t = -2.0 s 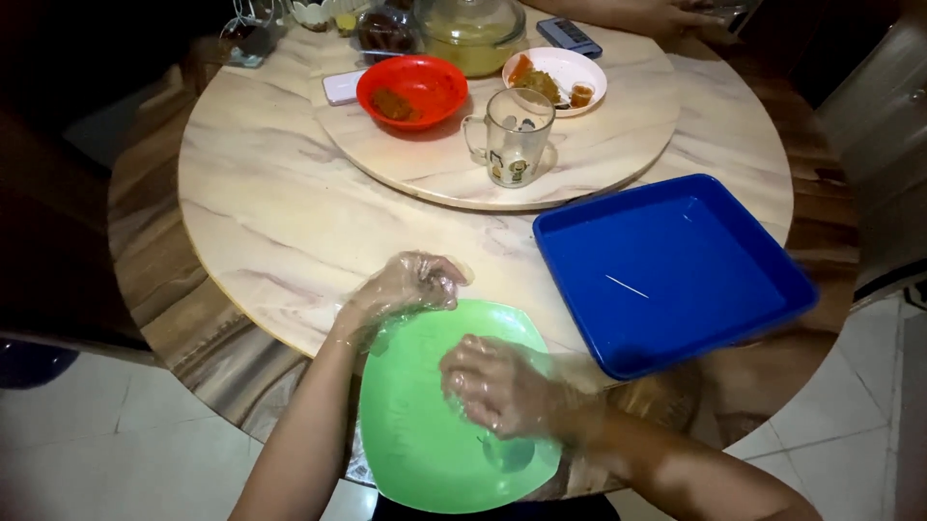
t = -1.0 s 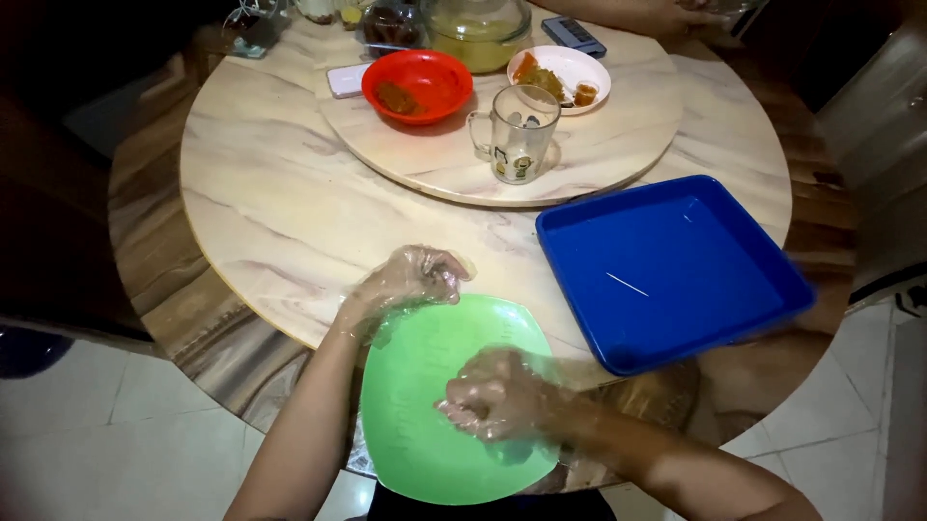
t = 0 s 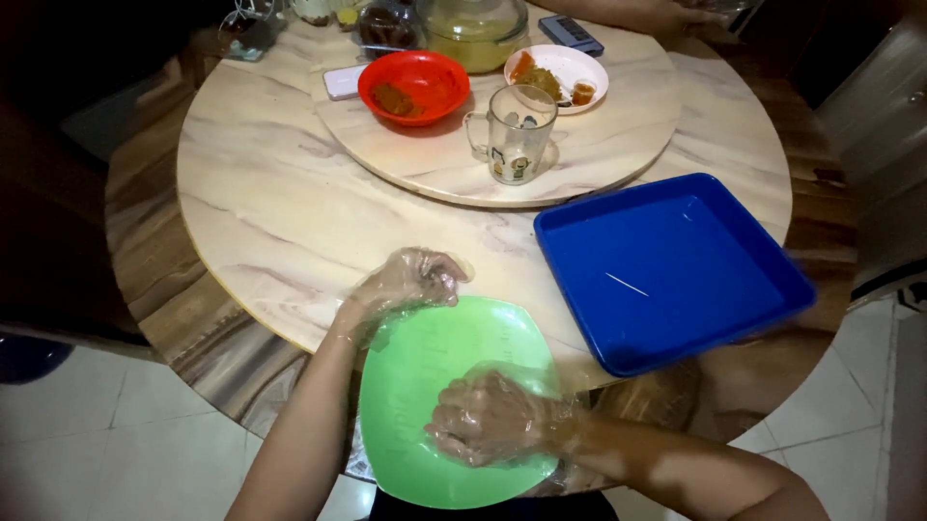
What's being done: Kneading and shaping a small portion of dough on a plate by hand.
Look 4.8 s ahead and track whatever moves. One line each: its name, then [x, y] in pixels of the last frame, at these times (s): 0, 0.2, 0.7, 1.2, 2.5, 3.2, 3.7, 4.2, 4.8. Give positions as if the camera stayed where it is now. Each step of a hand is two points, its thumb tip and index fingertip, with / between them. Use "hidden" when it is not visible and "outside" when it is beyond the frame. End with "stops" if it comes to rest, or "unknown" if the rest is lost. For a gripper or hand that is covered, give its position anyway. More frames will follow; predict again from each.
brown dough lump: hidden hidden hidden hidden [448, 449] [465, 429] hidden hidden hidden
right hand: [429, 427]/[444, 420] [436, 411]/[450, 415] [434, 465]/[416, 417] [434, 448]/[448, 428] [424, 447]/[446, 437] [433, 473]/[434, 410] [425, 458]/[448, 431] [440, 456]/[462, 408] [434, 463]/[431, 406]

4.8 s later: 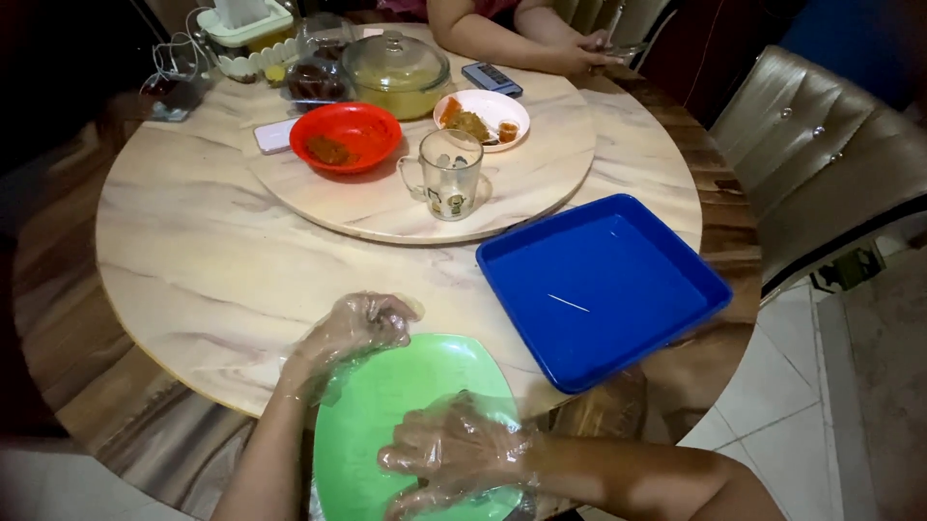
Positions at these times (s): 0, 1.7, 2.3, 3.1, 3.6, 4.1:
brown dough lump: hidden [418, 460] [427, 460] [449, 416] hidden hidden
right hand: [394, 515]/[387, 454] [393, 472]/[417, 461] [404, 510]/[398, 445] [424, 389]/[430, 404] [431, 516]/[421, 459] [395, 462]/[416, 447]

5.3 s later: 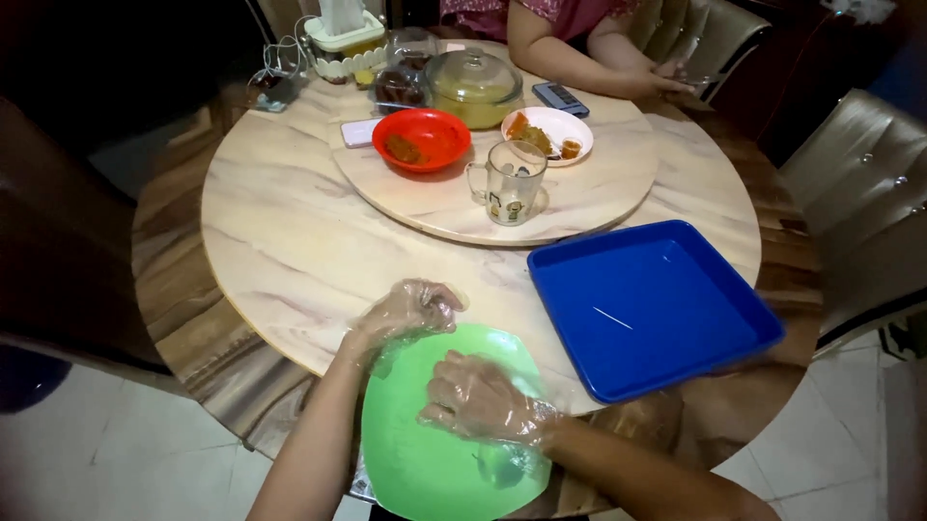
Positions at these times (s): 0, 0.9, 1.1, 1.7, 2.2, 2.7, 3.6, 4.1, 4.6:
brown dough lump: hidden [452, 396] [448, 384] [489, 389] [487, 372] [482, 380] hidden hidden [466, 400]
green plastic plate: [455, 420] [458, 419] [463, 409] [475, 398] stops
left hand: [443, 322]/[459, 312] outside/[450, 435] outside/[454, 429] [504, 390]/[489, 337] [489, 354]/[512, 397] [471, 394]/[470, 376] [451, 422]/[432, 352] [458, 423]/[439, 355] [470, 438]/[447, 350]
right hand: [419, 411]/[431, 392] [454, 419]/[436, 393] [451, 399]/[432, 380] [493, 336]/[451, 347] [475, 391]/[458, 366] [495, 386]/[474, 383] [433, 399]/[431, 381] [435, 407]/[439, 380] [455, 426]/[433, 365]

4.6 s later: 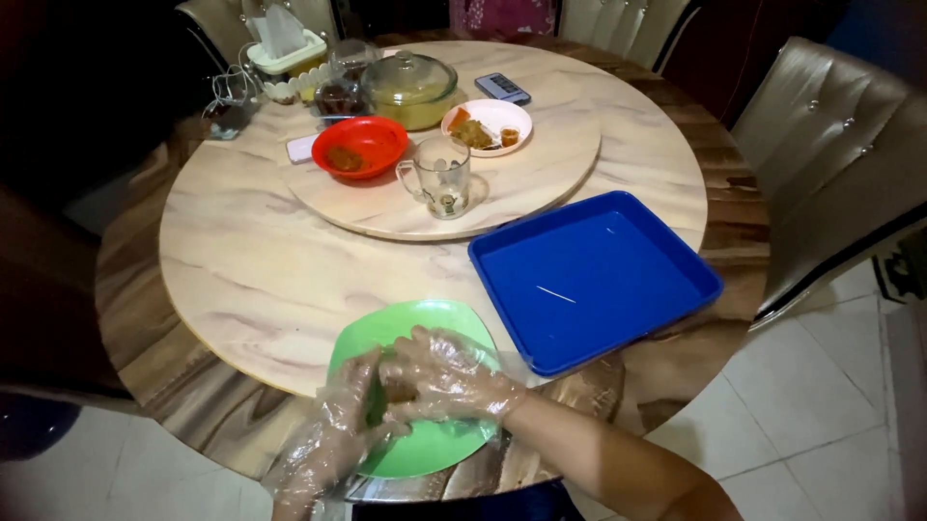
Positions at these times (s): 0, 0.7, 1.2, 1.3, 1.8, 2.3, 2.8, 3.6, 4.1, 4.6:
brown dough lump: [398, 388] [404, 364] hidden hidden hidden [416, 382] [418, 375] [414, 380] [401, 372] [418, 374]
left hand: [408, 424]/[380, 343] [424, 419]/[397, 334] [410, 394]/[410, 382] [401, 393]/[404, 399] [406, 386]/[402, 397] [406, 411]/[411, 387] [426, 391]/[428, 387] [420, 404]/[422, 389] [402, 399]/[403, 369] [422, 399]/[419, 391]
right hand: [381, 413]/[369, 360] [389, 341]/[384, 350] [382, 388]/[390, 380] [384, 377]/[389, 380] [397, 374]/[412, 389] [426, 408]/[401, 360] [421, 380]/[429, 388] [420, 373]/[413, 373] [411, 399]/[398, 358] [415, 371]/[407, 372]

